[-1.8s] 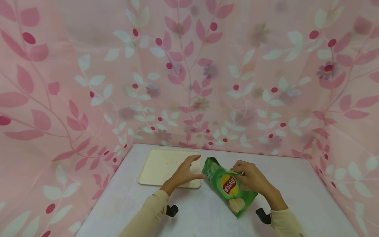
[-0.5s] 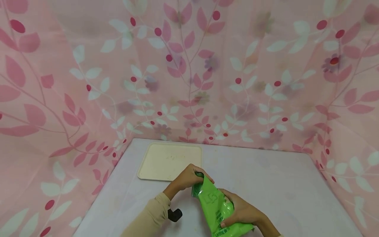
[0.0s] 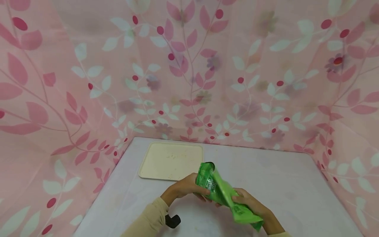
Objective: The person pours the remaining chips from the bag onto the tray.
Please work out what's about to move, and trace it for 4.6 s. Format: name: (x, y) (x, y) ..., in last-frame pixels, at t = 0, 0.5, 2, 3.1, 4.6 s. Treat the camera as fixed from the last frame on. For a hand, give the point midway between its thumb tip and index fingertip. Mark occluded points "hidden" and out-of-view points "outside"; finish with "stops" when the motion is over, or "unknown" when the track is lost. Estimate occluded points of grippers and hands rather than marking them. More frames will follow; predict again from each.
green Lay's chip bag: (225, 194) (227, 181) (226, 198) (224, 203) (221, 195)
left hand: (210, 188) (206, 186) (208, 189) (228, 194) (211, 199)

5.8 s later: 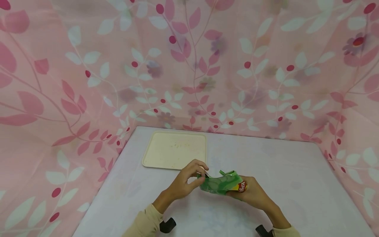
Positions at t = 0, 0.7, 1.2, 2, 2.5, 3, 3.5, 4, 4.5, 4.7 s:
green Lay's chip bag: (223, 184) (225, 186) (224, 176) (213, 147) (202, 140) (201, 139) (198, 138) (200, 139) (200, 139) (195, 130)
left hand: (205, 179) (211, 185) (186, 162) (142, 155) stops
right hand: (226, 190) (228, 191) (231, 181) (222, 151) (210, 140) (208, 140) (204, 138) (207, 140) (207, 140) (205, 136)

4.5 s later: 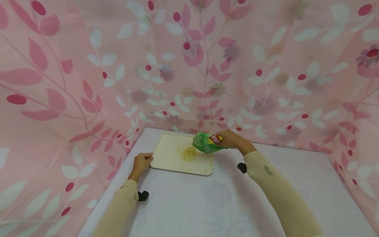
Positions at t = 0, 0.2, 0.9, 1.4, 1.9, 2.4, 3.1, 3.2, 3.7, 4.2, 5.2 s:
green Lay's chip bag: (208, 142) (204, 133) (206, 144) (207, 142) (206, 143) (207, 143) (204, 138) (201, 129) (201, 131) (201, 132) (198, 135)
right hand: (215, 144) (213, 139) (213, 145) (214, 144) (213, 144) (214, 144) (211, 140) (210, 137) (210, 137) (210, 138) (206, 139)

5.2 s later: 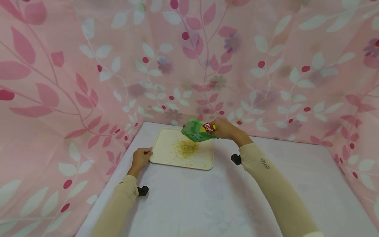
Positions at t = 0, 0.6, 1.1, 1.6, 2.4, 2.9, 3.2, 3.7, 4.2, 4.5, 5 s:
green Lay's chip bag: (198, 130) (198, 125) (198, 125) (199, 124) (205, 140) (202, 141) (200, 127) (199, 125) (201, 130) (206, 138) (207, 139)
right hand: (206, 134) (207, 133) (207, 133) (208, 133) (212, 142) (211, 142) (209, 136) (208, 135) (210, 138) (214, 140) (214, 141)

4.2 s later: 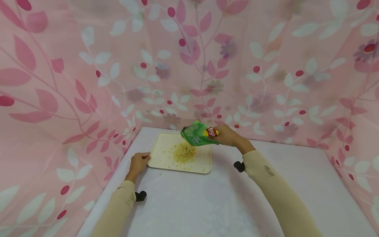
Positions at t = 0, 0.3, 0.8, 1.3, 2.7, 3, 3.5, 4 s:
green Lay's chip bag: (199, 134) (204, 142) (204, 142) (207, 144) (202, 128) (205, 140) (203, 140) hidden

